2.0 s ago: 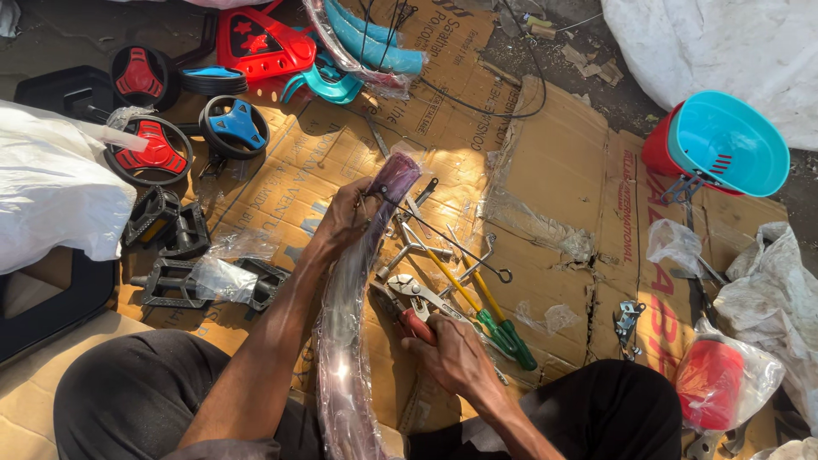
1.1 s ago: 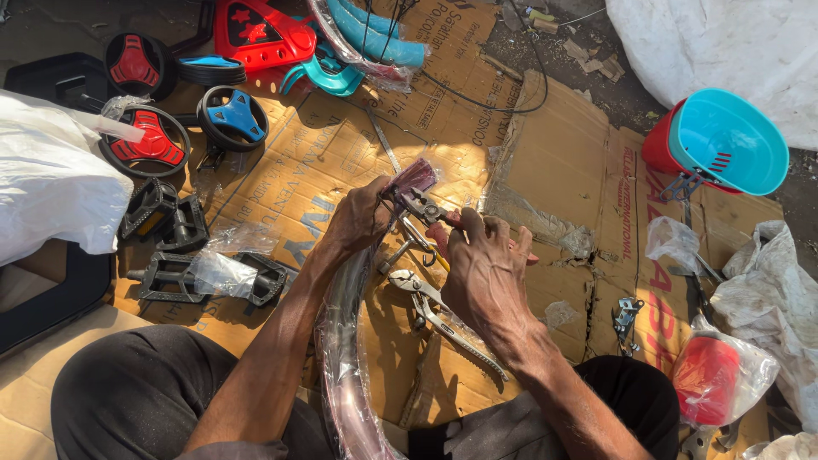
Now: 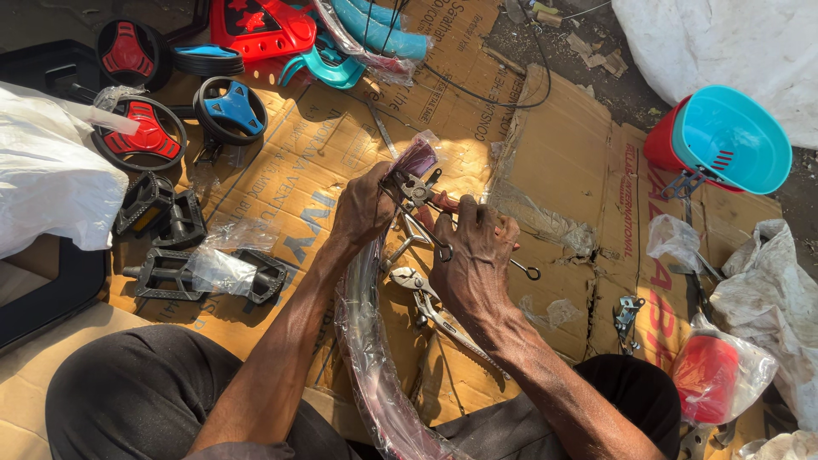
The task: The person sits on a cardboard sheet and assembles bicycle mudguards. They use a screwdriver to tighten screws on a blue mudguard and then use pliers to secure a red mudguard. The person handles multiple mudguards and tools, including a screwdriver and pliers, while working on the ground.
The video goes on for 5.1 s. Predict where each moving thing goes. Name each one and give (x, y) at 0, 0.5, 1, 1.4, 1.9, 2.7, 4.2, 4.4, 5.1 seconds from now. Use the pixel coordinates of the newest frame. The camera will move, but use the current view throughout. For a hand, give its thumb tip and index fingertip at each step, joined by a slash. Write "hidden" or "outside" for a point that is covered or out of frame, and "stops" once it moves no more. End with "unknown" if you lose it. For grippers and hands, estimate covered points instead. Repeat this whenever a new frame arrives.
red mudguard in clear wrap with wire stays: (360, 319) (356, 321) (362, 321) (363, 323) (362, 324) (374, 326) stops
right hand: (446, 247)/(445, 220) (440, 234)/(448, 239) (448, 244)/(442, 218) (432, 247)/(444, 238) (452, 246)/(447, 216) (439, 217)/(428, 220) (431, 219)/(430, 229) (443, 224)/(454, 216) (435, 216)/(456, 222)

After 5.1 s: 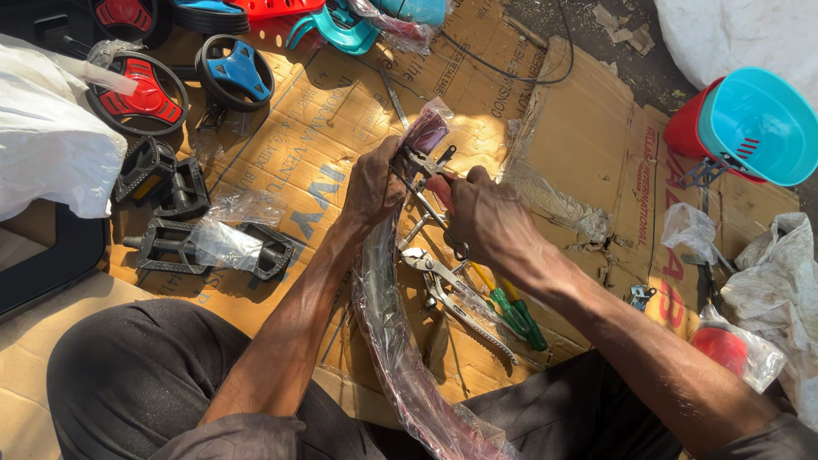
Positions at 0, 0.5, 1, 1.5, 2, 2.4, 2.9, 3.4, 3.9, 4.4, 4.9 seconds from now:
red mudguard in clear wrap with wire stays: (382, 313) (382, 313) (380, 314) (385, 315) (385, 316) (385, 314) (395, 296) (528, 318) (549, 234) (592, 196) outside
red-handled pliers: (438, 183) (448, 194) (451, 180) (446, 182) (434, 185) (446, 199) (469, 249) (484, 246) (499, 243) stops
left hand: (394, 166)/(399, 154) (405, 159)/(402, 158) (407, 159)/(406, 154) (409, 159)/(406, 154) (406, 163)/(402, 157) (405, 159)/(399, 157) (386, 152)/(395, 155) (389, 170)/(381, 175) (391, 152)/(397, 152) (437, 156)/(432, 155) (474, 205)/(471, 200)
right hand: (449, 199)/(469, 206) (438, 209)/(445, 226) (471, 213)/(478, 196) (451, 202)/(462, 183) (438, 208)/(453, 227) (447, 165)/(431, 176) (466, 286)/(477, 264) (470, 301)/(484, 269) (538, 234)/(529, 219) (472, 205)/(476, 196) (523, 63)/(538, 29)

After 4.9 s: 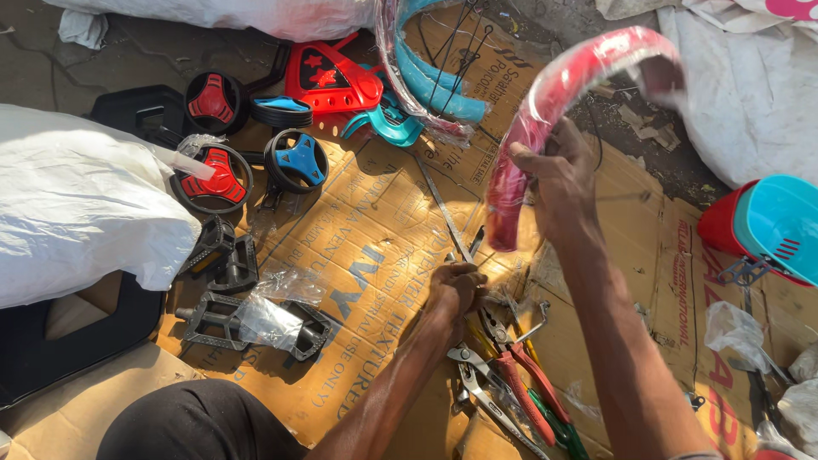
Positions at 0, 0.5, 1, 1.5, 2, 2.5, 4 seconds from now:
red mudguard in clear wrap with wire stays: (562, 79) (460, 100) (403, 96) stops
red bottle with black cap in clear bag: (773, 454) (773, 454) (773, 454) (773, 454) (773, 454) (732, 352) (382, 268)
flat black metal bracket: (476, 241) (476, 241) (476, 241) (485, 236) (666, 397) stops
stained crumpled white bag: (800, 406) (800, 406) (800, 406) (800, 406) (800, 406) (800, 406) (814, 349)
left hand: (477, 274)/(474, 268) (423, 256)/(414, 246) (389, 231)/(377, 223) (453, 256)/(448, 246) (437, 259)/(432, 238) (468, 247)/(465, 247) (386, 228)/(383, 229)
right hand: (515, 149)/(528, 119) (480, 92)/(477, 78) (445, 265)/(433, 258) (507, 220)/(501, 210) (690, 349)/(704, 348) (708, 350)/(742, 340) outside

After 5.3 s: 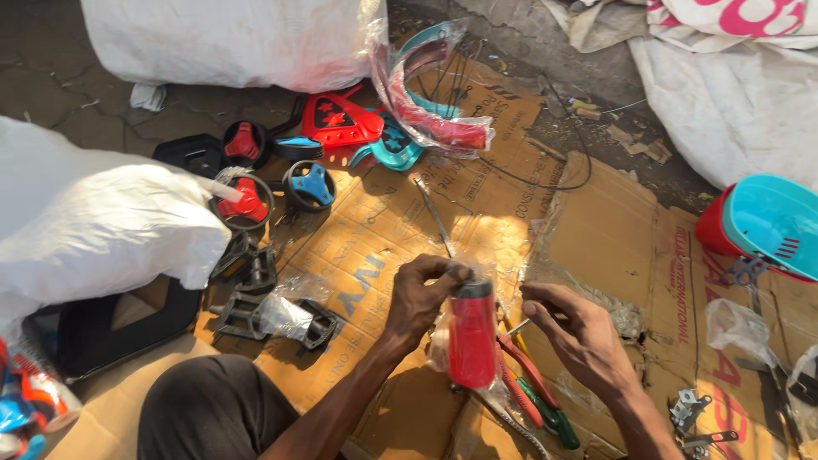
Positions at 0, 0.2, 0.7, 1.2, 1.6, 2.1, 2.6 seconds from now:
red bottle with black cap in clear bag: (473, 335) (459, 341) (397, 344) (420, 356) (426, 351) (409, 337) (404, 325)
left hand: (460, 269)/(461, 274) (456, 260)/(460, 272) (432, 257)/(429, 269) (441, 255)/(432, 271) (415, 252)/(418, 276) (427, 254)/(408, 264) (364, 243)/(380, 261)
right hand: (535, 306)/(532, 294) (463, 286)/(472, 263) (437, 269)/(437, 261) (438, 246)/(449, 257) (442, 264)/(443, 264) (437, 263)/(430, 269) (459, 264)/(452, 262)

